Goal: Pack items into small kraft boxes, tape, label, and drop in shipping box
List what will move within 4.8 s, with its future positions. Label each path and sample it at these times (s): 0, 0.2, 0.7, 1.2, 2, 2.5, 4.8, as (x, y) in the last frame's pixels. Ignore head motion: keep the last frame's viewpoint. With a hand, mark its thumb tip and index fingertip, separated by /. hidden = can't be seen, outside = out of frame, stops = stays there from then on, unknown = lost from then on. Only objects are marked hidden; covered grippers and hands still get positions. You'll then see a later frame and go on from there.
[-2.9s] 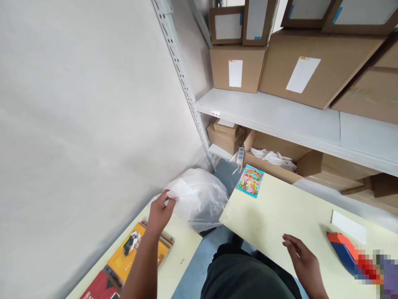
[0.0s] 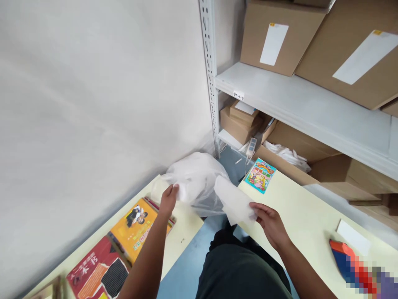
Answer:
small white foam sheet: (234, 202) (231, 210) (260, 214) (293, 240) (200, 194) hidden hidden
long white foam sheet: (190, 188) (184, 196) (229, 197) (253, 201) (171, 176) (183, 182) (275, 225)
left hand: (178, 184)/(179, 191) (169, 189)/(170, 192) (232, 223)/(243, 217) (236, 214)/(246, 218) (145, 208)/(139, 201) (170, 212)/(167, 205) (205, 183)/(203, 186)
right hand: (252, 208)/(249, 205) (252, 208)/(249, 206) (279, 221)/(278, 225) (322, 250)/(311, 248) (208, 190)/(207, 186) (209, 186)/(207, 185) (317, 257)/(318, 252)

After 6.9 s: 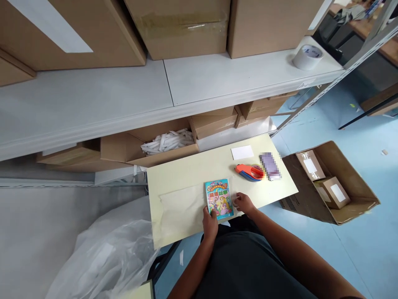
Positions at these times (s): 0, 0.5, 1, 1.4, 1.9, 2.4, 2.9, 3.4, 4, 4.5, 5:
small turquoise children's book: (219, 199) (220, 200) (221, 199) (220, 199) (215, 202) (217, 202) (213, 198) (227, 200) (228, 196) stops
long white foam sheet: (197, 208) (200, 208) (199, 207) (198, 207) (195, 207) (198, 207) (199, 203) (203, 206) stops
left hand: (213, 210)/(210, 205) (211, 212)/(205, 201) (215, 213)/(206, 202) (213, 212)/(206, 202) (201, 207)/(200, 199) (204, 195)/(209, 190) (202, 205)/(200, 200) (219, 212)/(213, 201) (220, 208)/(214, 199) unknown
right hand: (234, 201)/(233, 199) (242, 203)/(240, 205) (235, 204)/(234, 203) (236, 201)/(234, 203) (236, 199)/(235, 201) (237, 198)/(237, 202) (238, 196)/(238, 201) (241, 199)/(240, 201) (242, 204)/(242, 206) (241, 197)/(240, 197) unknown

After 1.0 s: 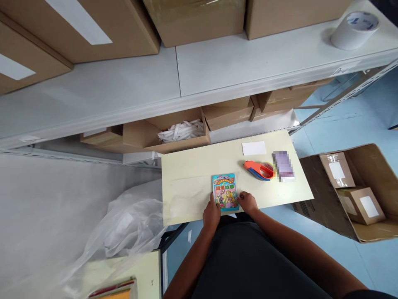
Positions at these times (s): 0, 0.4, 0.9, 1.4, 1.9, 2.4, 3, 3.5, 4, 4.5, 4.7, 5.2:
small turquoise children's book: (225, 192) (224, 192) (219, 194) (221, 195) (217, 190) (231, 194) (232, 190) (229, 190) (231, 190) (221, 187) (215, 189) (206, 199)
long white foam sheet: (204, 196) (203, 196) (200, 195) (203, 196) (204, 192) (208, 196) (209, 195) (208, 196) (208, 196) (200, 196) (195, 197) (195, 200)
left hand: (218, 204)/(211, 193) (216, 204)/(211, 192) (204, 197)/(205, 189) (208, 186)/(215, 182) (206, 195)/(205, 190) (222, 205)/(218, 193) (223, 201)/(219, 191) unknown
right hand: (239, 199)/(238, 198) (240, 197)/(238, 198) (241, 194)/(239, 197) (242, 194)/(241, 198) (243, 192)/(242, 196) (246, 195)/(245, 198) (247, 200)/(246, 202) (246, 193)/(245, 193) unknown

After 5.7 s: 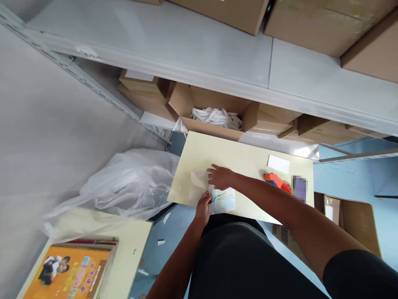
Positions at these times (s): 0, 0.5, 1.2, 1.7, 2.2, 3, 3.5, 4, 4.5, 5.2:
small turquoise children's book: (223, 194) (221, 197) (222, 198) (223, 199) (222, 198) (223, 198) (223, 195) (223, 193) (222, 192) (206, 195)
left hand: (213, 194)/(214, 191) (205, 197)/(210, 197) (205, 205)/(207, 199) (213, 205)/(212, 201) (209, 205)/(211, 201) (213, 200)/(213, 198) (212, 202)/(213, 200) unknown
right hand: (214, 188)/(211, 184) (215, 190)/(215, 187) (213, 191)/(213, 188) (213, 191)/(213, 188) (214, 191)/(213, 188) (213, 189)/(214, 185) (234, 192)/(235, 193) (230, 190)/(234, 192) (231, 189)/(234, 190) (203, 205)/(200, 195)

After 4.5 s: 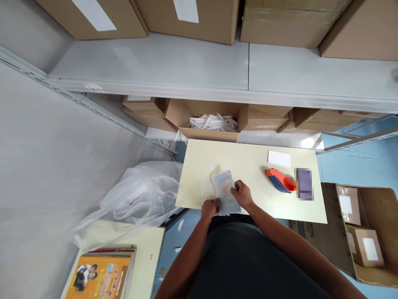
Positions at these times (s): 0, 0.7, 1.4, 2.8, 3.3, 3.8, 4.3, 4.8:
small turquoise children's book: (226, 193) (210, 197) (207, 197) (196, 156) stops
long white foam sheet: (221, 192) (209, 194) (207, 197) (196, 156) stops
left hand: (219, 198)/(219, 206) (204, 199)/(211, 198) (202, 213)/(194, 203) (190, 172)/(187, 161) (222, 212)/(221, 198) (232, 223)/(230, 213) outside outside
right hand: (232, 189)/(236, 189) (207, 206)/(204, 197) (216, 204)/(216, 198) (201, 172)/(200, 163) (234, 202)/(232, 191) (243, 215)/(240, 209) (213, 252)/(214, 237) outside

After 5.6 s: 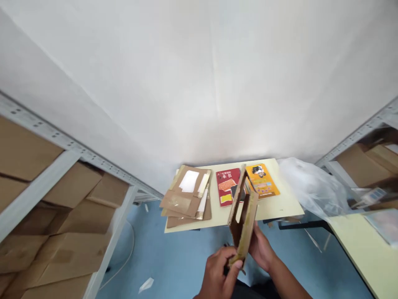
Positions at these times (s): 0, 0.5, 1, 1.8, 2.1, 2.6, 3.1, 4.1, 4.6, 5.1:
small kraft box with white label: (244, 216) outside outside outside outside outside outside outside outside outside
left hand: (237, 263)/(239, 258) outside outside outside outside outside outside outside outside outside

